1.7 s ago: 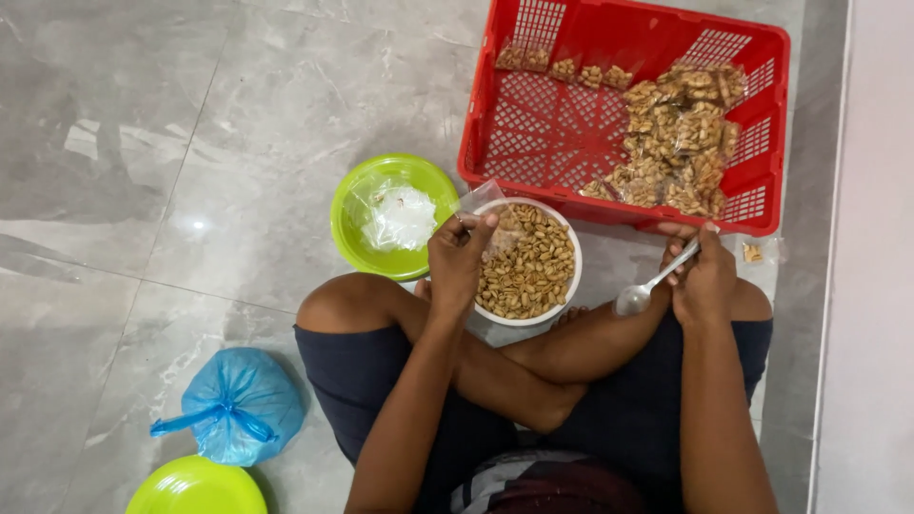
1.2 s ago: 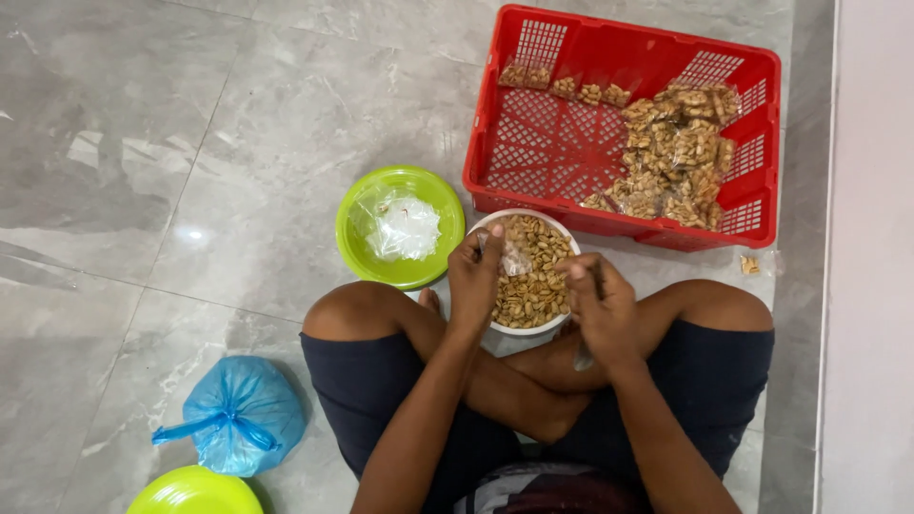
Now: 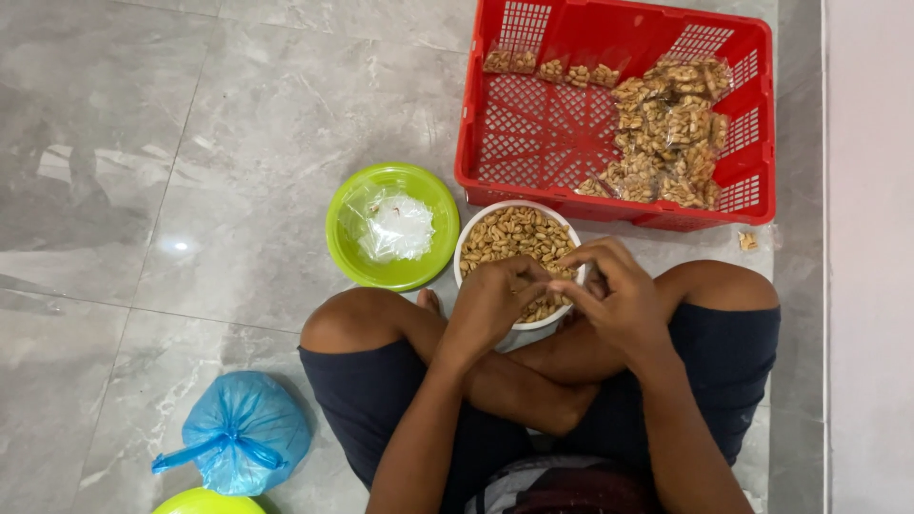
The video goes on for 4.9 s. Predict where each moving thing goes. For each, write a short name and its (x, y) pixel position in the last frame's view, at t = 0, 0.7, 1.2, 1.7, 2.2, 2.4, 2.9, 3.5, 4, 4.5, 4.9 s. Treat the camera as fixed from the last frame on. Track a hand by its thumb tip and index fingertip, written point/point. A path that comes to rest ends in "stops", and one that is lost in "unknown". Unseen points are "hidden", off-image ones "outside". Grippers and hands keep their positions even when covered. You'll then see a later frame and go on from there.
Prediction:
metal spoon: (596, 286) (591, 297) (588, 306) (604, 339) (599, 309) (588, 309) hidden hidden (625, 267) (611, 281) (602, 286)
small clear plastic bag: (550, 277) (559, 265) (551, 273) (550, 280) (547, 280) (549, 276) (545, 275) (547, 259) (524, 239) (513, 234) (513, 235)
left hand: (547, 292)/(549, 286) (564, 265)/(549, 262) (552, 292)/(563, 243) (549, 281)/(571, 244) (546, 289)/(560, 238) (542, 289)/(563, 255) (544, 289)/(558, 255) (550, 272)/(554, 239) (543, 253)/(527, 219) (533, 247)/(514, 212) (535, 248)/(515, 215)
right hand: (553, 284)/(562, 265) (568, 271)/(574, 257) (558, 293)/(560, 293) (558, 296)/(546, 271) (563, 293)/(546, 283) (557, 302)/(540, 280) (567, 289)/(553, 271) (591, 283)/(579, 254) (641, 244)/(630, 271) (623, 252)/(616, 286) (624, 248)/(614, 281)

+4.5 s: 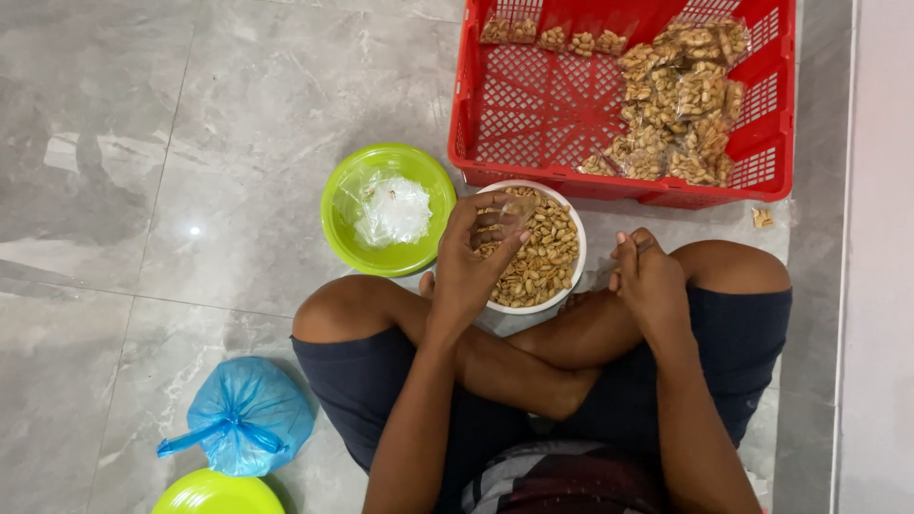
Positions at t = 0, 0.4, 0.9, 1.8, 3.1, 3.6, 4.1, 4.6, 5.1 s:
metal spoon: (611, 266) (602, 271) (583, 244) (664, 225) (586, 255) (604, 251) (652, 203) (596, 229) (647, 209)
small clear plastic bag: (506, 220) (505, 221) (506, 221) (515, 225) (537, 256) (534, 251) (499, 227) (499, 221) (515, 231)
left hand: (526, 233)/(506, 196) (529, 234)/(507, 200) (529, 231)/(509, 197) (532, 242)/(518, 206) (559, 267)/(562, 232) (557, 265)/(563, 232) (516, 236)/(507, 209) (508, 234)/(503, 205) (520, 247)/(520, 217)
right hand: (624, 235)/(616, 270) (624, 231)/(614, 265) (599, 231)/(581, 238) (744, 215)/(705, 212) (600, 273)/(592, 254) (619, 269)/(618, 252) (721, 207)/(700, 201) (641, 216)/(619, 222) (724, 205)/(686, 201)

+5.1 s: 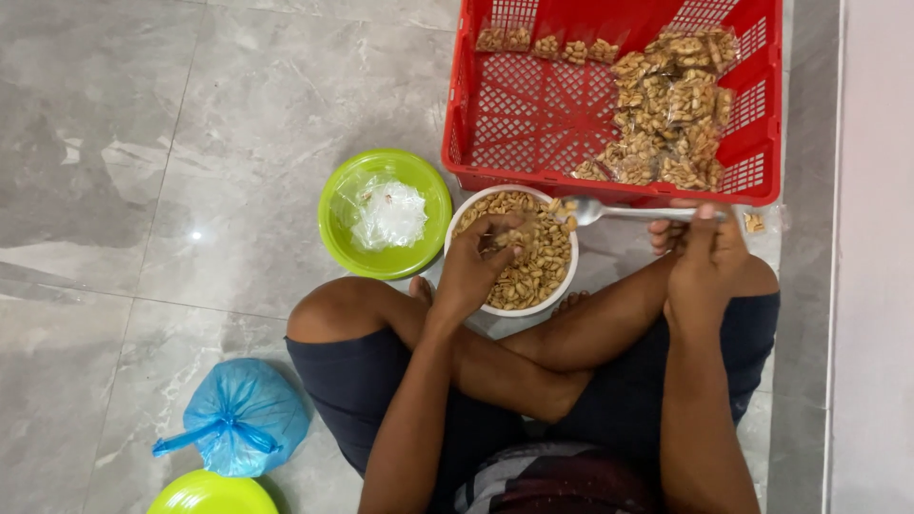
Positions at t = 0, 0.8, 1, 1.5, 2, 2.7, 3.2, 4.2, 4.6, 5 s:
metal spoon: (640, 211) (581, 233) (632, 206) (583, 244) (633, 218) (584, 236) (626, 209) (597, 222) (588, 232) (632, 198)
small clear plastic bag: (511, 234) (522, 242) (514, 232) (500, 230) (521, 235) (529, 245) (526, 233) (499, 216) (489, 214) (507, 219)
left hand: (516, 249)/(516, 220) (526, 259)/(528, 226) (520, 245)/(517, 218) (515, 227)/(517, 218) (529, 252)/(526, 214) (531, 266)/(536, 229) (529, 256)/(531, 216) (482, 222)/(486, 201) (468, 216)/(475, 198) (478, 216)/(494, 201)
right hand: (713, 207)/(678, 204) (614, 240)/(597, 228) (701, 208)/(668, 203) (629, 224)/(607, 234) (703, 208)/(670, 209) (615, 242)/(606, 231) (695, 218)/(676, 209) (644, 213)/(625, 216) (641, 220)/(618, 224) (713, 200)/(678, 194)

